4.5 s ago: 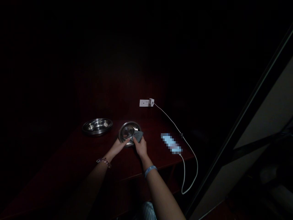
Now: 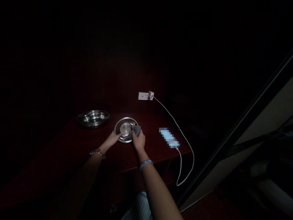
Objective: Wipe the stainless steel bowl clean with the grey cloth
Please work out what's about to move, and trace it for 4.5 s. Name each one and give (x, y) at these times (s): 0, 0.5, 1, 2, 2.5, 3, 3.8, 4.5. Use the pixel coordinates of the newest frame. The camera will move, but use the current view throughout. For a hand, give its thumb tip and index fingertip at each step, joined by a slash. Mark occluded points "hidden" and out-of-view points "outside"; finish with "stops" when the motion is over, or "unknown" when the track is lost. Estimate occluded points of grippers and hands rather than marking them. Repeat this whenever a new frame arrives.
left hand: (124, 132)/(123, 125) (124, 131)/(123, 126) (124, 132)/(122, 125) (128, 130)/(127, 126) (123, 125)/(123, 123) (124, 132)/(125, 126) (125, 128)/(125, 126) (128, 131)/(126, 124)

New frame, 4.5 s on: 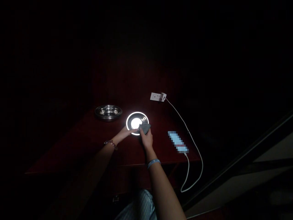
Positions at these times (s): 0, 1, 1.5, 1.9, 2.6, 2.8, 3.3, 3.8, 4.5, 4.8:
left hand: (138, 128)/(137, 122) (135, 130)/(136, 124) (134, 129)/(135, 123) (135, 129)/(135, 122) (135, 129)/(135, 123) (135, 128)/(135, 124) (134, 124)/(132, 119) (135, 125)/(133, 121) stops

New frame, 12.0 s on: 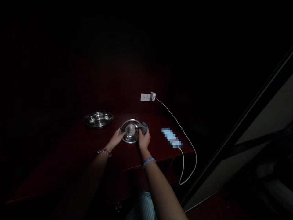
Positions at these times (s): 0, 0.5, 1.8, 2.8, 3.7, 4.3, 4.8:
grey cloth: (143, 128) (145, 127) (130, 129) (131, 131) (128, 132) (129, 133) (131, 130)
left hand: (128, 130)/(128, 125) (128, 131)/(128, 124) (124, 125)/(127, 124) stops
right hand: (140, 129)/(142, 127) (142, 128)/(144, 126) (133, 133)/(133, 128) (135, 133)/(135, 128) (126, 135)/(125, 130) (127, 136)/(130, 134) (131, 133)/(134, 127)

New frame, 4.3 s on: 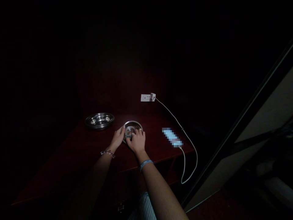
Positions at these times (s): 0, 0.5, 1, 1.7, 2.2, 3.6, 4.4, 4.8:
right hand: (128, 137)/(131, 134) (132, 134)/(135, 128) (127, 138)/(126, 131) (130, 135)/(131, 129) (126, 138)/(126, 134) (126, 138)/(127, 135) (130, 135)/(133, 131) (128, 136)/(128, 129)

